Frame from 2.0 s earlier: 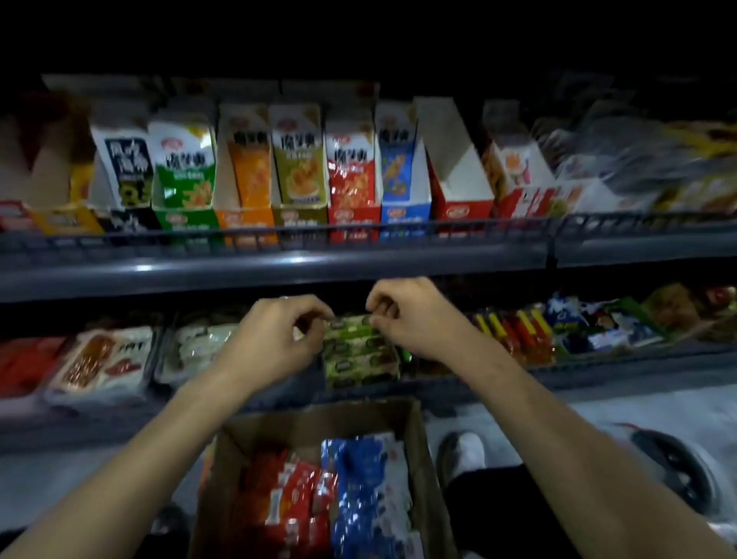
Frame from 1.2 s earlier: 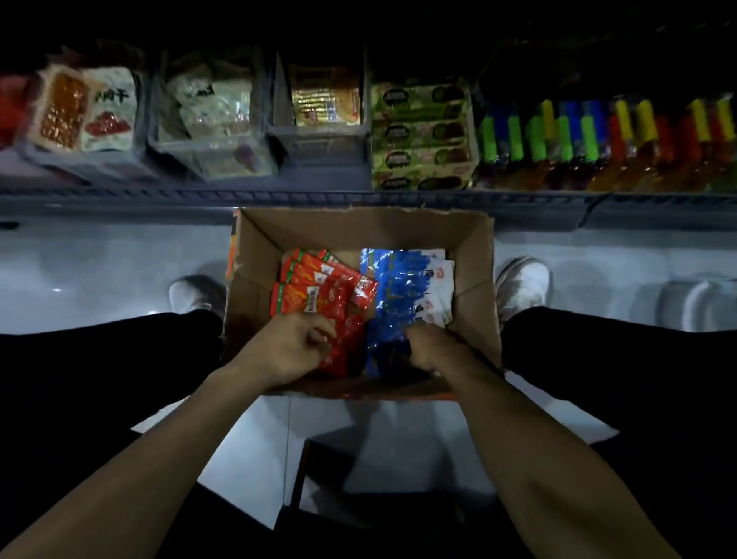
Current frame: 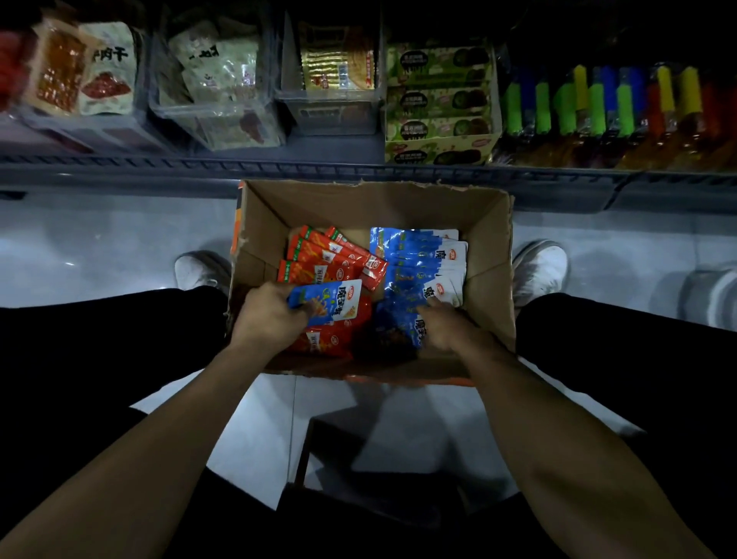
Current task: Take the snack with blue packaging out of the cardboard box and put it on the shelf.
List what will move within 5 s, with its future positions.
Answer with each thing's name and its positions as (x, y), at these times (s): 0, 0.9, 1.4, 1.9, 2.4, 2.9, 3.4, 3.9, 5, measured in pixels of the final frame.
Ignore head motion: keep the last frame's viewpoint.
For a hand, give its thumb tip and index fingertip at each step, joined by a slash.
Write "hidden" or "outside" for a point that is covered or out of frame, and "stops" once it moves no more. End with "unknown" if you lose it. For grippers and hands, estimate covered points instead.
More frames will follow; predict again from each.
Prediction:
bunch of blue snack packets: (326, 302) (345, 266) (363, 243) (372, 210) outside hidden hidden hidden hidden
left hand: (314, 296)/(308, 294) (323, 272)/(324, 269) (343, 239)/(327, 223) (343, 233)/(355, 227) (406, 30)/(419, 14) unknown
right hand: (427, 338)/(414, 310) (433, 244)/(426, 244) (386, 231)/(411, 205) (384, 205)/(423, 178) outside unknown

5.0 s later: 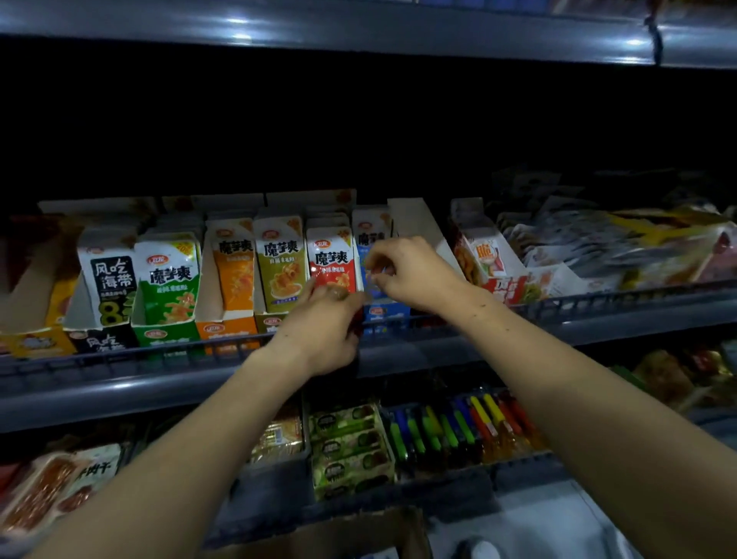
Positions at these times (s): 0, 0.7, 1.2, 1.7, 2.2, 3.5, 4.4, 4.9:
bunch of blue snack packets: hidden outside outside outside outside outside outside (340, 482)
left hand: (356, 330)/(369, 290) outside outside outside outside outside outside (315, 495)/(315, 498)
right hand: (375, 275)/(368, 265) outside outside outside outside (349, 542)/outside outside/(333, 545) (356, 476)/(380, 436)

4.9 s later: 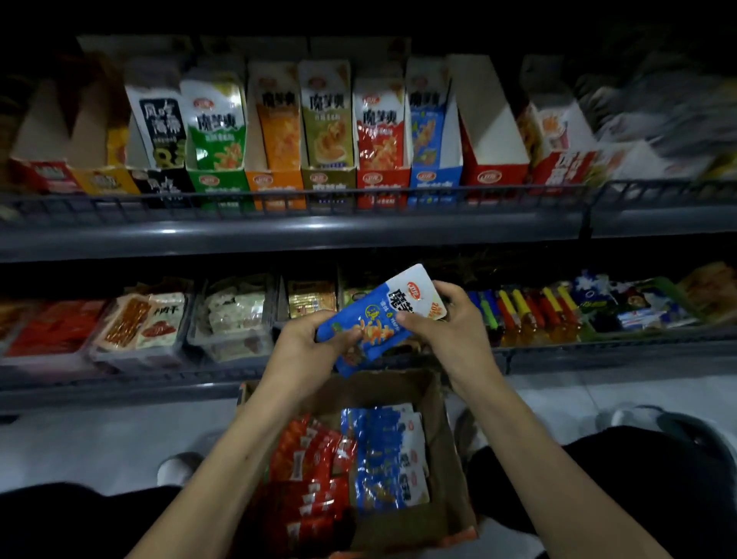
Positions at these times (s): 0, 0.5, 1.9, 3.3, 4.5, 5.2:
bunch of blue snack packets: (380, 319) (484, 114) (430, 118) hidden hidden hidden
bunch of blue snack packets: hidden hidden hidden (386, 489) (318, 500) (326, 497)
left hand: (356, 329)/(356, 329) (404, 183)/(413, 133) (402, 212)/(419, 159) (325, 521)/(334, 519) (310, 488)/(305, 485) (314, 480)/(312, 477)
right hand: (393, 319)/(417, 291) (500, 108)/(522, 80) (443, 110)/(435, 96) (396, 505)/(386, 464) (396, 488)/(399, 468) (403, 475)/(401, 468)

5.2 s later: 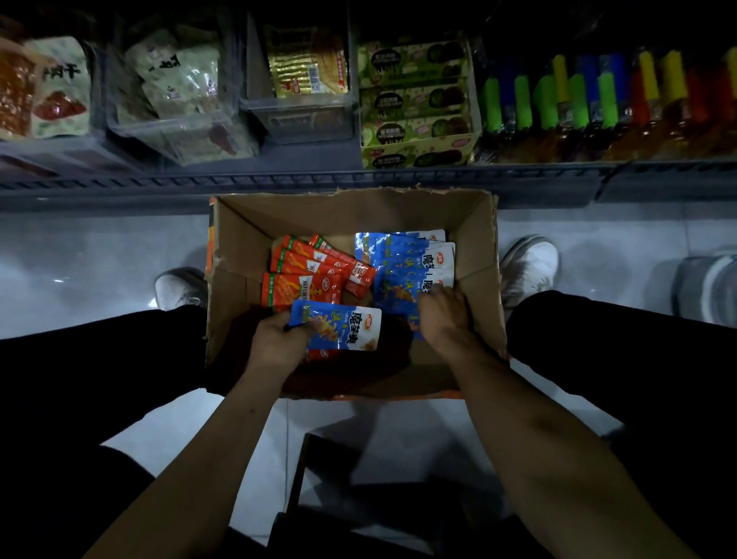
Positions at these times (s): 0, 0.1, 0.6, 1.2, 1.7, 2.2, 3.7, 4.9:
bunch of blue snack packets: (336, 326) (339, 325) (372, 273) (370, 243) (380, 212) (453, 29) hidden hidden
left hand: (319, 319)/(315, 315) (320, 316)/(318, 316) (329, 270)/(335, 263) (332, 249)/(332, 235) (362, 238)/(352, 232) (417, 36)/(406, 40) unknown
right hand: (424, 312)/(422, 303) (423, 305)/(415, 298) (418, 236)/(407, 233) (378, 251)/(416, 211) (390, 205)/(432, 146) (469, 36)/outside unknown

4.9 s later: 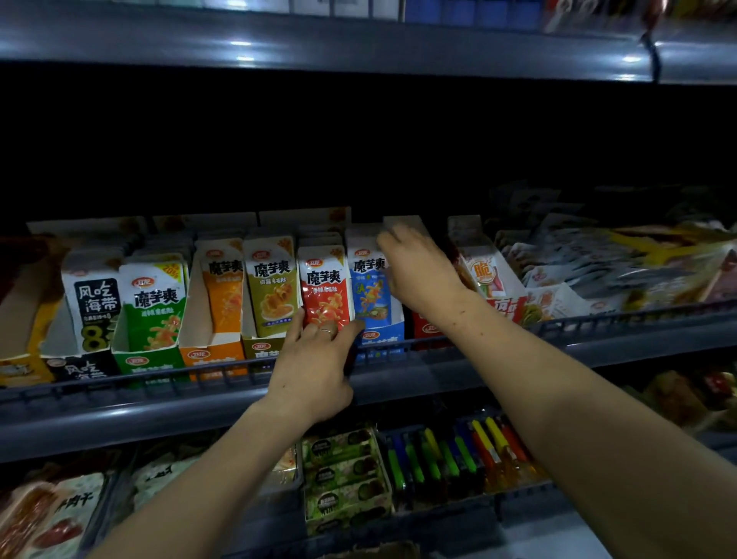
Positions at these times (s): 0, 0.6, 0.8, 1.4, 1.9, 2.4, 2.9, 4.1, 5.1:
bunch of blue snack packets: hidden outside outside outside outside outside outside outside (334, 493)
left hand: (346, 375)/(361, 313) outside outside outside outside outside outside outside (304, 536)/(311, 532)
right hand: (393, 271)/(383, 244) outside outside outside outside outside outside outside (321, 521)/(330, 497)

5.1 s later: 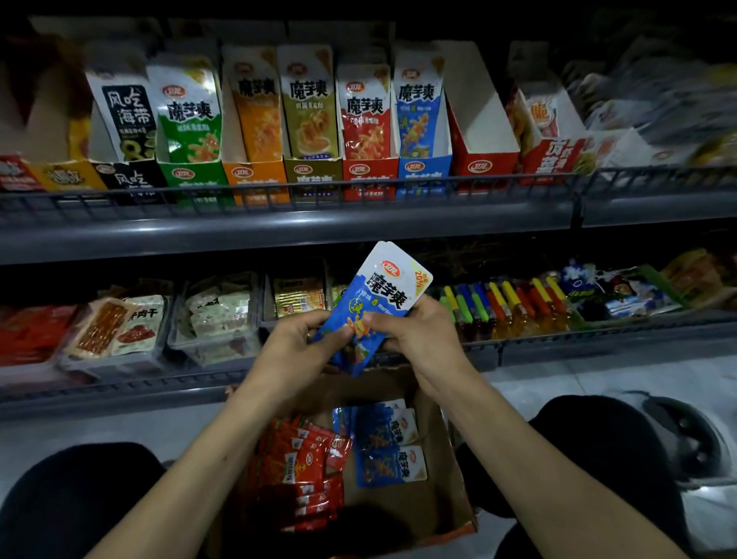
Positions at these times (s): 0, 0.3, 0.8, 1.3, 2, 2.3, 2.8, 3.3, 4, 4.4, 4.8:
bunch of blue snack packets: (372, 307) (376, 301) (480, 111) (411, 82) (418, 114) (417, 123) (418, 112) (418, 112) hidden hidden hidden
blue snack packet: hidden hidden hidden hidden hidden hidden hidden (386, 461) (386, 461) (368, 456) (341, 455)
left hand: (350, 329)/(356, 325) (358, 321)/(365, 322) (380, 190)/(403, 131) (388, 206)/(408, 149) (394, 205)/(409, 148) (394, 206)/(408, 149) (398, 204)/(411, 140) (345, 363)/(353, 362) (314, 463)/(322, 460) (309, 468)/(313, 466) (319, 452)/(317, 454)
right hand: (364, 319)/(372, 303) (366, 308)/(371, 295) (478, 115)/(487, 84) (424, 93)/(422, 71) (429, 101)/(416, 50) (424, 115)/(418, 54) (432, 154)/(431, 147) (392, 349)/(393, 345) (387, 459)/(379, 434) (375, 463)/(374, 461) (352, 462)/(347, 450)

